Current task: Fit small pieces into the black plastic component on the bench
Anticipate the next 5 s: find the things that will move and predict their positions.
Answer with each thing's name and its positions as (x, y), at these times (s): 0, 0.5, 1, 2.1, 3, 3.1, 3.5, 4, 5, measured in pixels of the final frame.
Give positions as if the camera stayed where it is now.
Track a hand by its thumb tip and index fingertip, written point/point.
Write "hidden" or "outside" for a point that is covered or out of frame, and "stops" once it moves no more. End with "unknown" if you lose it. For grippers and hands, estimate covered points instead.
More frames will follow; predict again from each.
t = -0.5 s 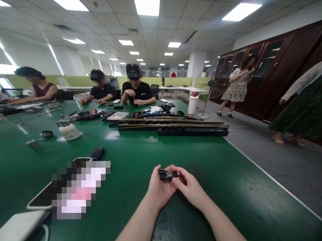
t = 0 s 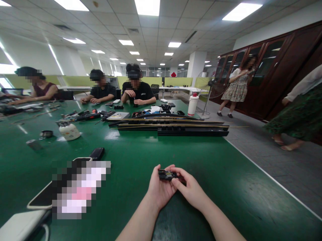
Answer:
small gray-green insert piece: hidden hidden hidden hidden (172, 172) (173, 171) (175, 168) (179, 166) (181, 165)
right hand: (173, 180)/(169, 170) (173, 180)/(169, 171) (173, 181)/(168, 170) (171, 181)/(169, 175) (173, 174)/(171, 169) (175, 173)/(172, 168) (178, 170)/(175, 166) (181, 169)/(180, 164) (184, 166)/(184, 163)

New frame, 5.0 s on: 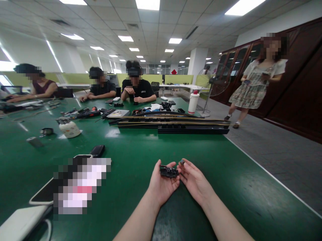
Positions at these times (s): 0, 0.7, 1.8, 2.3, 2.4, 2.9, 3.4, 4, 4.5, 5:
black plastic component: (169, 171) (169, 171) (169, 172) (169, 172) (169, 172) (168, 173) (168, 174) (170, 174) (169, 178) (168, 181)
left hand: (163, 160)/(174, 163) (163, 161)/(174, 163) (162, 160)/(174, 163) (163, 160)/(174, 163) (163, 160)/(174, 163) (163, 161)/(173, 164) (163, 161)/(173, 164) (160, 163)/(173, 168) (160, 168)/(170, 170) (160, 170)/(170, 171)
right hand: (184, 164)/(184, 160) (185, 163)/(185, 160) (185, 163)/(185, 160) (183, 165)/(181, 161) (181, 165)/(180, 161) (171, 180)/(169, 173) (173, 182)/(169, 175) (176, 180)/(173, 169) (175, 182)/(171, 172) (175, 185)/(171, 175)

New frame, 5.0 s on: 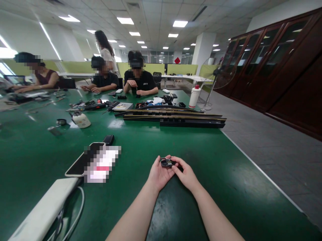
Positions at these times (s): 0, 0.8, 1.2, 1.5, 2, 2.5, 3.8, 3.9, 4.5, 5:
small gray-green insert piece: hidden hidden hidden hidden hidden (175, 158) (185, 153) stops
right hand: (173, 166)/(170, 159) (172, 170)/(170, 161) (172, 170)/(170, 163) (172, 169)/(170, 163) (173, 168)/(170, 162) (177, 161)/(176, 156) (187, 155)/(187, 152) stops

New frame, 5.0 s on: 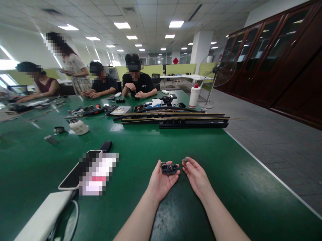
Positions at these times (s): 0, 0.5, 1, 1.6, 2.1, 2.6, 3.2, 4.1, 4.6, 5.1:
small gray-green insert piece: (186, 159) (176, 165) hidden hidden hidden hidden hidden hidden hidden hidden
right hand: (187, 163)/(187, 158) (177, 170)/(176, 164) (173, 176)/(169, 169) (174, 175)/(173, 162) (174, 175)/(173, 163) (174, 175)/(172, 164) (174, 173)/(176, 161) stops

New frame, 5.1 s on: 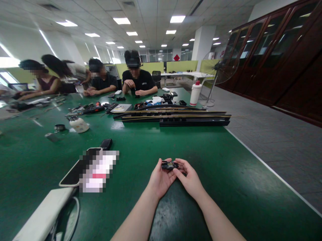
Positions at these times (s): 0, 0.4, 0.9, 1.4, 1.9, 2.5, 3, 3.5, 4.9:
small gray-green insert piece: hidden hidden hidden hidden hidden (173, 165) (178, 162) (184, 158) (187, 157)
right hand: (174, 169)/(175, 160) (174, 169)/(175, 160) (174, 170)/(175, 161) (174, 172)/(173, 161) (172, 175)/(171, 166) (175, 170)/(174, 164) (178, 165)/(179, 159) (186, 161)/(187, 156) (188, 159)/(189, 156)

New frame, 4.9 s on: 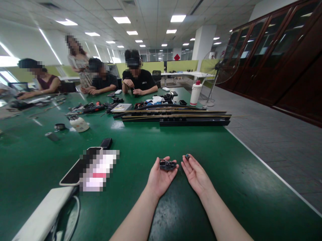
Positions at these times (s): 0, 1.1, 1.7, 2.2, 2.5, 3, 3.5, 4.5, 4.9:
small gray-green insert piece: (187, 157) (185, 157) (175, 164) hidden hidden hidden hidden hidden hidden
right hand: (188, 159)/(190, 156) (187, 159)/(187, 155) (177, 167)/(176, 162) (173, 173)/(170, 167) (173, 174)/(170, 167) (173, 173)/(171, 167) (174, 174)/(172, 163) (175, 168)/(174, 160) (176, 167)/(174, 161)

